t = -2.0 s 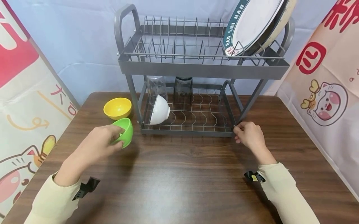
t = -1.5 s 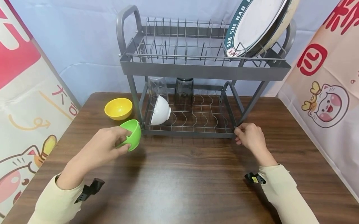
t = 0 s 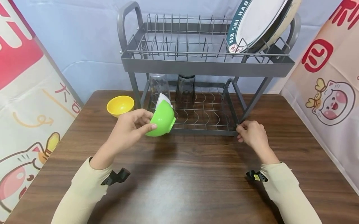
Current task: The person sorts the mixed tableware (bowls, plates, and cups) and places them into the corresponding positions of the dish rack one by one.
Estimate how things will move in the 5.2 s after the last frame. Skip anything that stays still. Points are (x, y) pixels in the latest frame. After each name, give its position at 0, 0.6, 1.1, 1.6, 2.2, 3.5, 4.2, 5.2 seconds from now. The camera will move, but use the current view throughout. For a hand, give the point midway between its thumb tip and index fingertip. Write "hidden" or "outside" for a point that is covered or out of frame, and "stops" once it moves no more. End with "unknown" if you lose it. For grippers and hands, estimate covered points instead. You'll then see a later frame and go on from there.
green bowl: (162, 119) (172, 114) (175, 108) (177, 108) (178, 108) (176, 108) stops
left hand: (160, 125) (169, 117) (173, 109) (176, 108) (179, 108) (178, 108) (177, 109) (177, 125)

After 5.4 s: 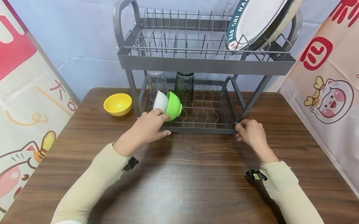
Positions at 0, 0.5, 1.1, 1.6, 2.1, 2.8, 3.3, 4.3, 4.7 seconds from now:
left hand: (174, 127) (174, 136) (173, 139) (166, 137) (156, 134) (137, 126) (132, 124) (126, 116) (123, 114)

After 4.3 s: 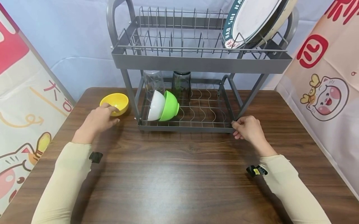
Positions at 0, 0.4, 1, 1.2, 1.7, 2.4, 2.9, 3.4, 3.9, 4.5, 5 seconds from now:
yellow bowl: (114, 104) (114, 104) (114, 104) (114, 104) (115, 105) (116, 107) (111, 102) (110, 105) (111, 108) (118, 116) (122, 124)
left hand: (123, 116) (119, 114) (119, 114) (118, 113) (117, 114) (115, 112) (113, 109) (115, 110) (116, 112) (122, 117) (123, 122)

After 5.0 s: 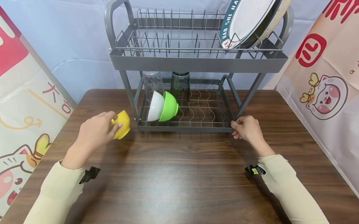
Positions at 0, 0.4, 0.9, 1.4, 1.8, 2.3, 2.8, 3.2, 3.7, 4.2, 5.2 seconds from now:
yellow bowl: (121, 124) (121, 129) (124, 132) (130, 135) (138, 133) (150, 128) (160, 125) (168, 122) (173, 114) (178, 108) (182, 107)
left hand: (122, 123) (121, 126) (123, 129) (130, 134) (136, 134) (147, 131) (157, 127) (164, 122) (170, 112) (176, 104) (184, 103)

